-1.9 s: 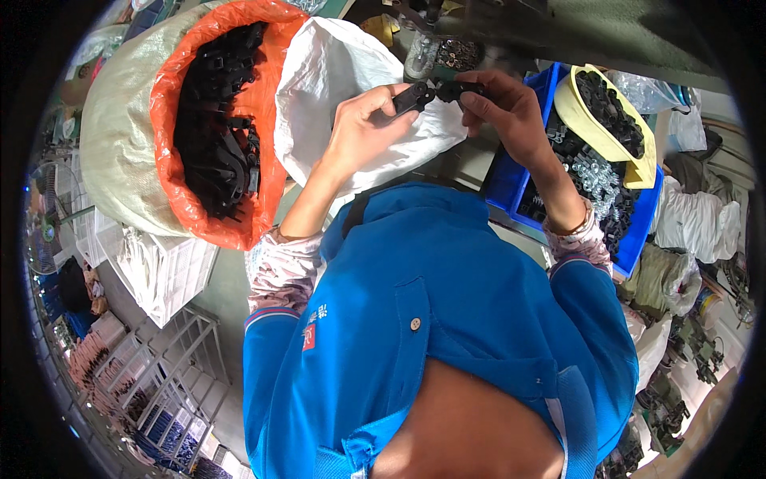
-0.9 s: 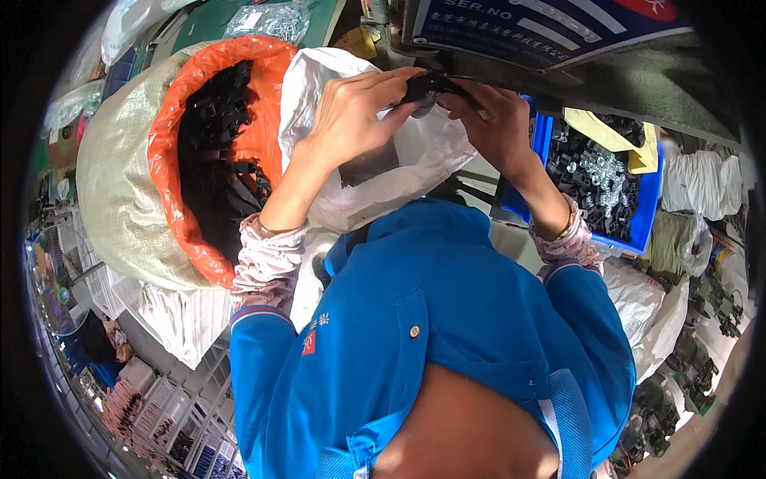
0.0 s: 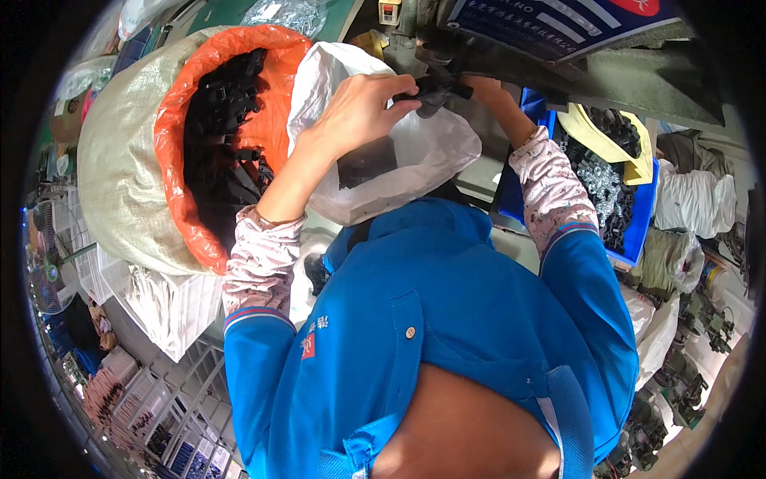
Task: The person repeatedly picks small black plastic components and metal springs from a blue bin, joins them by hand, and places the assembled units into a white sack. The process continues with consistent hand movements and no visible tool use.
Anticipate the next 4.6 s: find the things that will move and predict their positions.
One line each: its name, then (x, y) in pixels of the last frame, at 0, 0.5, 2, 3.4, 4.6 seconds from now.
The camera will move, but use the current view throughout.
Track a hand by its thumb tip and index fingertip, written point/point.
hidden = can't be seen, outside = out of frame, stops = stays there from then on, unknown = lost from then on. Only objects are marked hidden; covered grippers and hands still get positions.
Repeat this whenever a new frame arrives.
curved black plastic handle: (416, 91) (363, 137) hidden hidden hidden
black plastic connector: (457, 87) (404, 148) hidden hidden hidden
curved black plastic handle: hidden hidden (525, 146) (565, 187) (538, 175)
metal coil spring: hidden hidden hidden (572, 216) (567, 181)
left hand: (413, 105)/(411, 90) (335, 130)/(335, 105) (545, 164)/(540, 156) (572, 212)/(568, 202) (557, 196)/(560, 172)
right hand: (460, 77)/(461, 66) (481, 63)/(482, 55) (557, 167)/(563, 158) (574, 222)/(576, 216) (580, 191)/(578, 183)

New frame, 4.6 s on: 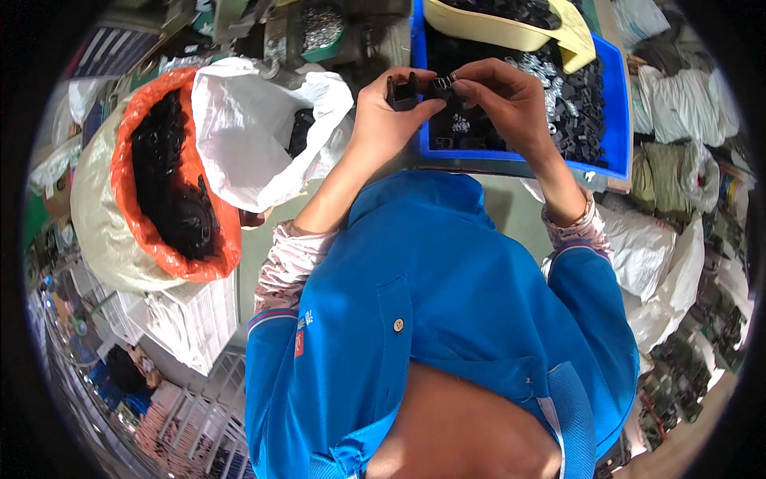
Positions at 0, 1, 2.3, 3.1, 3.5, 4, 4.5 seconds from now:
curved black plastic handle: (402, 92) (322, 114) (359, 155) (365, 155) (375, 114) (357, 102) (335, 93)
metal coil spring: (442, 84) (355, 94) (375, 107) hidden hidden hidden hidden
small black plastic block: (442, 93) (373, 91) (382, 87) (384, 101) (385, 91) hidden hidden
left hand: (440, 106)/(432, 77) (347, 104)/(341, 103) (372, 132)/(374, 109) (380, 125)/(380, 113) (392, 113)/(371, 105) (374, 110)/(356, 120) (346, 103)/(327, 114)
right hand: (461, 87)/(456, 79) (389, 89)/(378, 83) (394, 79)/(386, 73) (392, 92)/(387, 85) (397, 104)/(392, 100) (497, 2)/outside (482, 18)/(469, 0)

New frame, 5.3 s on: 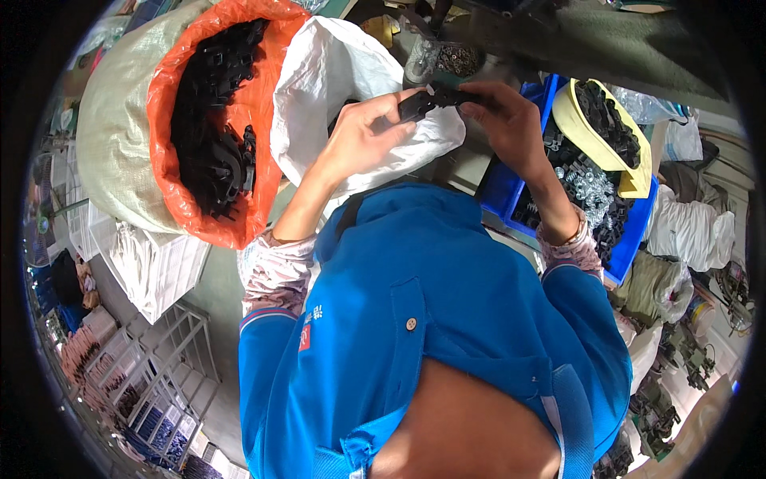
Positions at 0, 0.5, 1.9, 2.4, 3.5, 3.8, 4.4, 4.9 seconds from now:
curved black plastic handle: (412, 107) (409, 90) (400, 62) (398, 65) hidden hidden hidden hidden
black plastic connector: (461, 97) (454, 87) (451, 69) (440, 62) hidden hidden hidden hidden
curved black plastic handle: hidden hidden hidden hidden (229, 142) (204, 129) (445, 184) (489, 174)
left hand: (410, 127)/(388, 128) (397, 109)/(383, 105) (391, 76)/(392, 64) (392, 78)/(391, 64) (204, 140)/(201, 150) (207, 156)/(202, 141) (429, 212)/(446, 194) (504, 197)/(502, 190)
right hand: (464, 108)/(463, 85) (449, 99)/(446, 77) (461, 64)/(458, 47) (461, 72)/(462, 56) (447, 53)/(439, 51) (441, 51)/(430, 47) (473, 192)/(476, 175) (549, 202)/(550, 198)

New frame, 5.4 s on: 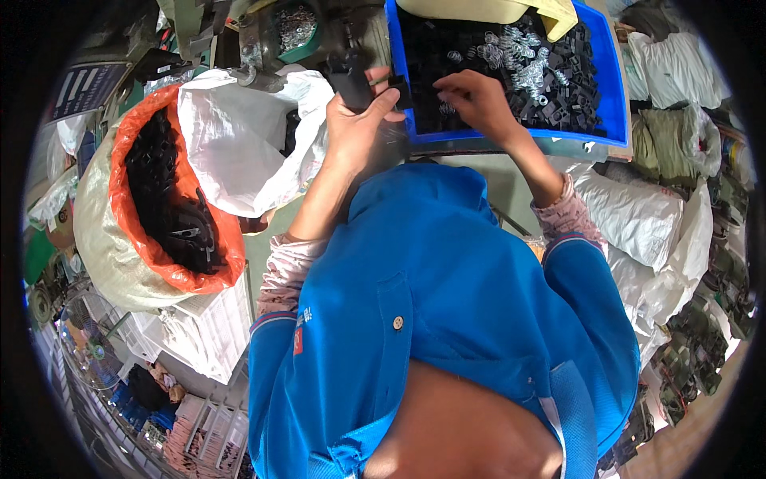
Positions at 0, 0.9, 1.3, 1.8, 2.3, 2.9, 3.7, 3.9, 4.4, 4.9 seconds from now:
curved black plastic handle: (353, 86) (394, 79) (432, 72) (403, 64) (337, 84) (303, 94) (289, 99) (287, 100) (291, 102) (327, 142)
metal coil spring: hidden (461, 75) (463, 83) (456, 73) (411, 74) (333, 85) (314, 92) (324, 90) (330, 92) (353, 68)
small black plastic block: (400, 92) (424, 107) (414, 98) (397, 86) (379, 74) (337, 93) (337, 101) (345, 84) (346, 81) (368, 53)
left hand: (396, 93)/(389, 74) (415, 91)/(425, 82) (461, 82)/(455, 81) (433, 66)/(436, 63) (365, 71)/(360, 56) (344, 99)/(312, 78) (319, 97)/(305, 90) (315, 98)/(310, 94) (323, 99)/(323, 93) (323, 120)/(329, 99)
right hand: (444, 95)/(439, 87) (475, 69)/(469, 68) (476, 78)/(467, 74) (490, 68)/(482, 57) (415, 90)/(401, 79) (344, 74)/(338, 71) (345, 110)/(331, 95) (358, 90)/(345, 79) (362, 81)/(351, 66) (386, 44)/(372, 41)

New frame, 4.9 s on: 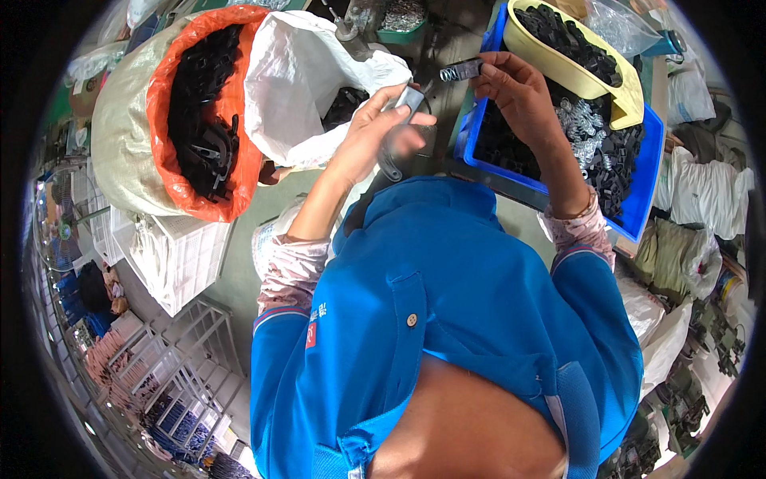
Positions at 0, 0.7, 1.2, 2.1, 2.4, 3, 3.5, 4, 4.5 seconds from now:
curved black plastic handle: (394, 126) (411, 141) (416, 140) (453, 93) (438, 82) (370, 64) (334, 60) (331, 44) (337, 31)
metal coil spring: (450, 74) (446, 103) hidden hidden hidden hidden hidden hidden hidden
small black plastic block: (469, 68) (460, 87) (452, 99) hidden hidden hidden hidden hidden hidden
black plastic connector: hidden hidden hidden hidden hidden (412, 48) (374, 45) (368, 38) (380, 26)
left hand: (403, 106)/(412, 90) (427, 130)/(437, 111) (430, 125)/(441, 109) (456, 108)/(443, 100) (448, 93)/(429, 97) (375, 80)/(353, 88) (335, 75)/(316, 83) (328, 59)/(309, 60) (339, 42)/(331, 31)
right hand: (489, 69)/(476, 60) (475, 82)/(465, 75) (466, 91)/(458, 86) (517, 77)/(510, 66) (586, 43)/(594, 37) (432, 43)/(417, 36) (376, 52)/(370, 36) (365, 47)/(359, 31) (374, 36)/(376, 24)

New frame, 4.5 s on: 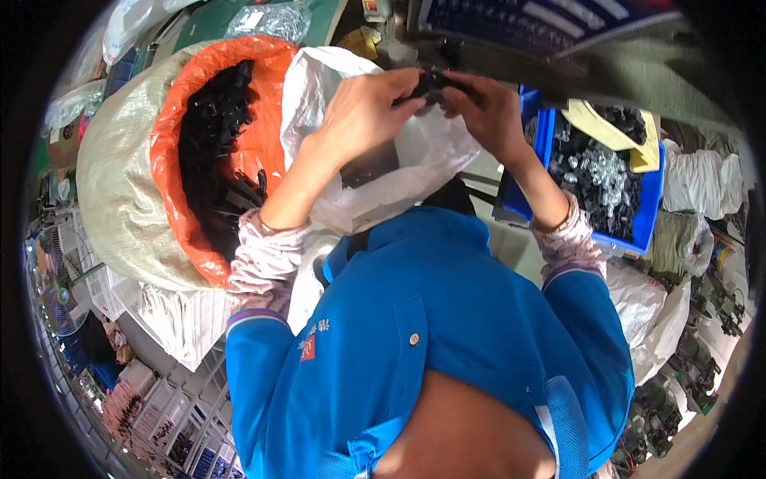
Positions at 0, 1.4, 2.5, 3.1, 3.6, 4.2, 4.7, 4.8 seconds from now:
curved black plastic handle: hidden hidden (184, 204) (524, 216) (540, 154) (567, 170) (578, 171) (578, 170)
left hand: (420, 104)/(407, 88) (260, 176)/(235, 173) (183, 197)/(174, 197) (522, 223)/(546, 203) (553, 176)/(553, 162) (578, 191)/(576, 180) (591, 194)/(591, 181) (589, 194)/(588, 181)
right hand: (448, 95)/(445, 79) (464, 56)/(463, 49) (549, 156)/(553, 148) (537, 213)/(532, 207) (564, 174)/(566, 170) (585, 189)/(572, 187) (595, 193)/(588, 187) (595, 194)/(588, 187)

